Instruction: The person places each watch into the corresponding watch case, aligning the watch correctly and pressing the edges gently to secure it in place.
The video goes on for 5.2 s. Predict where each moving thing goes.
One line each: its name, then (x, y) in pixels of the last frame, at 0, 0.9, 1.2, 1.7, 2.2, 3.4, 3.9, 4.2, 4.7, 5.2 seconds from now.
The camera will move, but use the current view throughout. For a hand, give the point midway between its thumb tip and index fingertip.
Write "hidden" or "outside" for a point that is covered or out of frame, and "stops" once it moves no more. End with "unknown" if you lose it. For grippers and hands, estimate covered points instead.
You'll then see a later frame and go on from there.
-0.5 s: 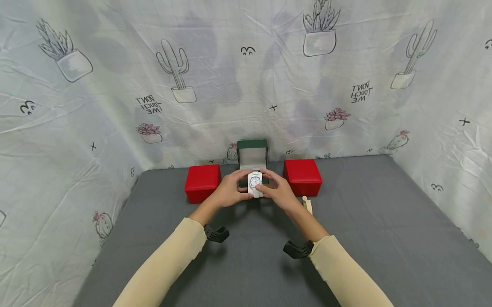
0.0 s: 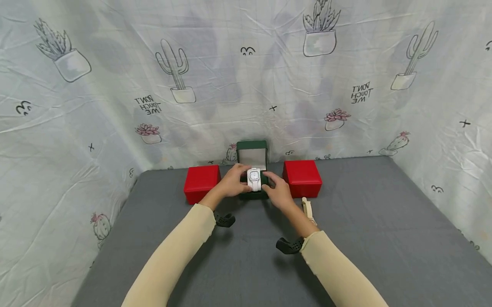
green watch box: (253, 165) (253, 165) (253, 171) (254, 173) (255, 179) stops
left hand: (250, 178) (242, 160) (237, 145) (238, 151) (243, 172) (287, 169) (293, 178) (293, 178) (291, 172) (289, 160)
right hand: (260, 180) (259, 181) (259, 182) (266, 177) (272, 173) (310, 164) (316, 174) (318, 174) (318, 181) (317, 182)

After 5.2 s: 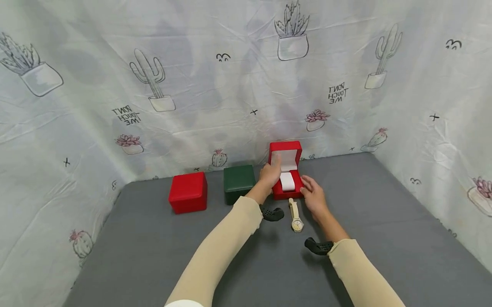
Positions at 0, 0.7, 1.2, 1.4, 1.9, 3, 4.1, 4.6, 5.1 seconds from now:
gold watch: (297, 222) (297, 222) (297, 222) (297, 222) (297, 222) (295, 215) (296, 209) (290, 205) (286, 200)
white watch cushion: (288, 181) (289, 181) (290, 179) (292, 179) (280, 198) (280, 210) (283, 208) (281, 206) (279, 202)
left hand: (273, 162) (286, 182) (288, 179) (290, 179) (280, 199) (280, 211) (284, 209) (281, 206) (279, 201)
right hand: (302, 182) (302, 182) (301, 183) (301, 182) (301, 187) (295, 206) (290, 200) (286, 199) (285, 199)

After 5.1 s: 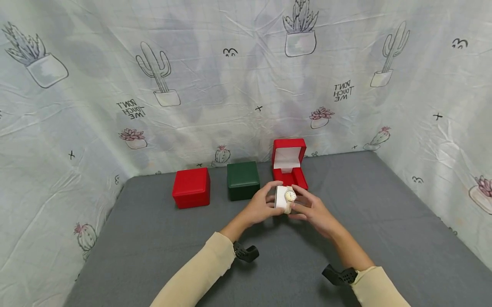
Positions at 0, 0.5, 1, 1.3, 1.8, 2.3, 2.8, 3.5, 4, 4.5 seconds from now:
red watch box: (289, 167) (289, 167) (289, 167) (289, 167) (289, 167) (289, 167) (290, 167) (291, 168) (292, 170) (295, 178)
gold watch: (290, 197) (293, 197) (295, 195) (298, 189) (297, 180) (294, 175) (293, 177) (296, 180) stops
white watch cushion: (284, 199) (289, 200) (292, 197) (295, 190) (295, 181) (294, 178) (292, 179) stops
left hand: (283, 198) (285, 197) (288, 194) (290, 188) (292, 181) (290, 177) (289, 182) (274, 144) (279, 149) (284, 171)
right hand: (289, 197) (291, 197) (293, 194) (296, 187) (297, 177) (305, 176) (299, 179) (303, 179) (308, 177) (314, 170)

